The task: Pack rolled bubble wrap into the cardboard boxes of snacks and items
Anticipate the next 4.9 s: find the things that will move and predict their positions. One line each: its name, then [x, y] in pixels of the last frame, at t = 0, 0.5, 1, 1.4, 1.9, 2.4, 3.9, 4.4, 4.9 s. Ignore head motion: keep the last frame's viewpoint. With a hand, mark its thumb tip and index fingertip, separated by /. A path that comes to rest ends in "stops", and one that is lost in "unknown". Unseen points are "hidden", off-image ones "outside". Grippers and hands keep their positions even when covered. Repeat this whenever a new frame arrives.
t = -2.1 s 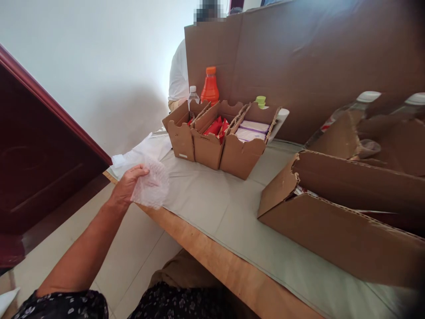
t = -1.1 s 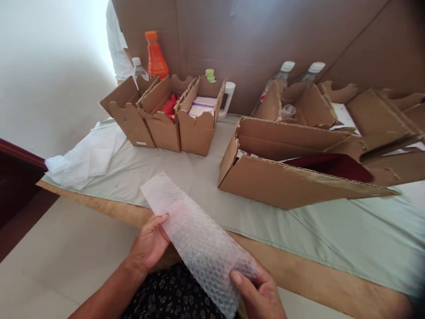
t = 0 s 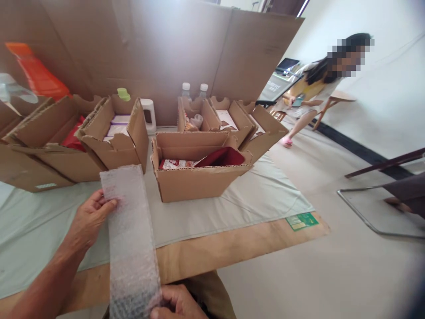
bubble wrap sheet: [131, 241] [137, 241] [136, 245] [129, 240] [129, 238] [129, 242] [141, 253] [138, 249] [135, 233]
left hand: [122, 199]/[117, 189] [127, 234]/[134, 219] [120, 252]/[134, 243] [93, 294]/[112, 279] [132, 295]/[130, 280] [131, 277]/[126, 289] [141, 283]/[141, 237] outside/[121, 296] [119, 280]/[124, 259]
right hand: [151, 315]/outside [147, 314]/outside [151, 303]/[147, 318] [145, 306]/outside [140, 309]/outside [146, 302]/outside [162, 301]/[152, 306] [154, 318]/outside [173, 318]/[158, 309]

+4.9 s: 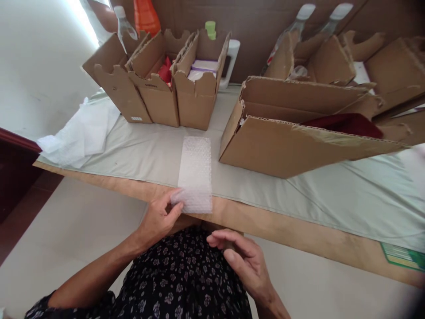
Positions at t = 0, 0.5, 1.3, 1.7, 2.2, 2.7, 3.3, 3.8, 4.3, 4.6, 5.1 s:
bubble wrap sheet: [196, 177] [195, 173] [194, 171] [193, 174] [194, 174] [194, 181] [192, 176] [196, 189] [224, 205] [227, 210] [365, 195]
left hand: [180, 203]/[184, 192] [181, 192]/[180, 174] [180, 189]/[183, 182] [179, 194]/[184, 188] [183, 190]/[186, 179] [181, 191]/[186, 181] [178, 190]/[179, 182] [197, 196]/[199, 182] [205, 212]/[212, 187] [203, 210]/[220, 192] [250, 134]/[271, 125]
right hand: [222, 247]/[210, 235] [199, 214]/[194, 201] [203, 200]/[197, 194] [202, 195]/[196, 189] [206, 189]/[195, 186] [200, 192]/[195, 182] [203, 182]/[198, 175] [209, 199]/[210, 181] [232, 201]/[225, 196] [242, 212]/[233, 200] [402, 201]/[378, 184]

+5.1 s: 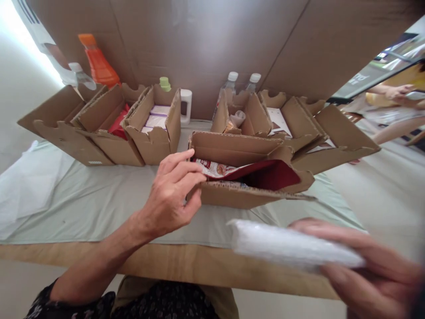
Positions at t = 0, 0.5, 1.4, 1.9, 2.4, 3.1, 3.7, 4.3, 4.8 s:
bubble wrap sheet: [292, 246] [289, 186] [243, 186] [191, 127] stops
cardboard box with red snack bags: [242, 175] [240, 184] [235, 180] [240, 178] [237, 185] [248, 206] [210, 210] [216, 194] [212, 173]
left hand: [195, 187]/[209, 182] [190, 202]/[203, 202] [190, 198]/[202, 199] [188, 199]/[173, 162] [205, 206]/[195, 181] unknown
right hand: [316, 251]/[300, 229] [297, 189]/[288, 178] [264, 180]/[261, 187] [319, 209]/[321, 192] [262, 204]/[261, 194] [277, 242]/[277, 221] [235, 257]/[246, 233] [229, 232]/[240, 193] [220, 225]/[239, 194]

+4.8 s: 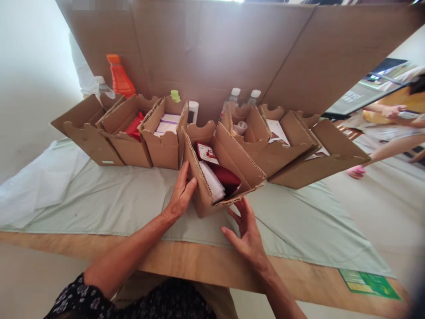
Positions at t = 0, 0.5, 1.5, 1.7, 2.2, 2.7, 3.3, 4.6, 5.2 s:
cardboard box with red snack bags: [218, 173] [209, 158] [203, 143] [209, 119] stops
cardboard box with purple-white packs: [165, 133] [165, 133] [165, 133] [165, 133] [165, 133] [165, 133] [165, 133] [213, 200] [222, 172]
left hand: [195, 177]/[190, 160] [197, 190]/[190, 163] [195, 185]/[186, 164] [197, 184]/[191, 162] [195, 183]/[193, 165] [195, 187]/[198, 172] [153, 221]/[158, 210] [171, 221]/[170, 207] [165, 227]/[172, 210]
right hand: [223, 224]/[241, 196] [211, 204]/[228, 178] [205, 204]/[210, 179] [205, 204]/[209, 180] [207, 204]/[209, 181] [207, 202]/[208, 182] [176, 150]/[171, 125] [231, 227]/[242, 234] [235, 211]/[240, 198]

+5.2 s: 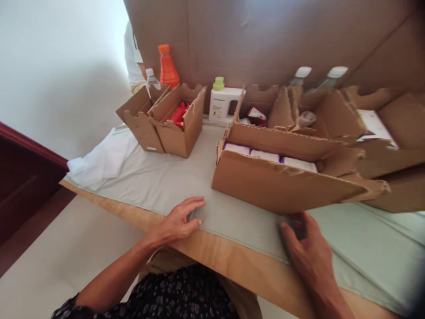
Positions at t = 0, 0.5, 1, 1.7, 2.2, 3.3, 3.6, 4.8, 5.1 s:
bubble wrap sheet: hidden [88, 168] [83, 171] [83, 169] [153, 244] [231, 229] [225, 226] [217, 252] [220, 247]
left hand: [199, 219]/[207, 204] [117, 173]/[111, 168] [111, 168]/[112, 169] [86, 157]/[88, 159] [144, 242]/[140, 243] [184, 207]/[189, 199] [191, 222]/[194, 224] [181, 198]/[181, 193] [180, 192]/[182, 185]
right hand: [281, 221]/[289, 207] [279, 219]/[287, 209] [280, 220]/[287, 209] [279, 219]/[286, 209] [268, 275]/[269, 245] [294, 245]/[286, 236] [270, 252]/[261, 247] [284, 238]/[282, 216] [293, 238]/[290, 223]

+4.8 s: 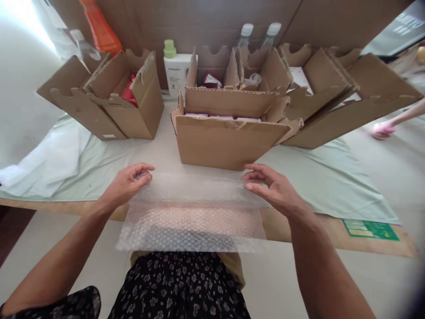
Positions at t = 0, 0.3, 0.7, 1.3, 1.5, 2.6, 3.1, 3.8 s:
bubble wrap sheet: [194, 213] [198, 209] [197, 207] [202, 211] [199, 210] [153, 199] [149, 199] [144, 216]
left hand: [151, 176]/[153, 173] [151, 171]/[153, 165] [183, 216]/[192, 201] [128, 214]/[128, 208] [127, 225]/[125, 227] [134, 147]/[134, 143] [128, 202]/[127, 185] [125, 225]/[119, 202]
right hand: [243, 184]/[243, 168] [252, 183]/[250, 174] [203, 216]/[196, 204] [269, 210]/[268, 200] [254, 195]/[258, 186] [184, 255]/[173, 240] [177, 249]/[168, 240] [173, 255]/[167, 249]

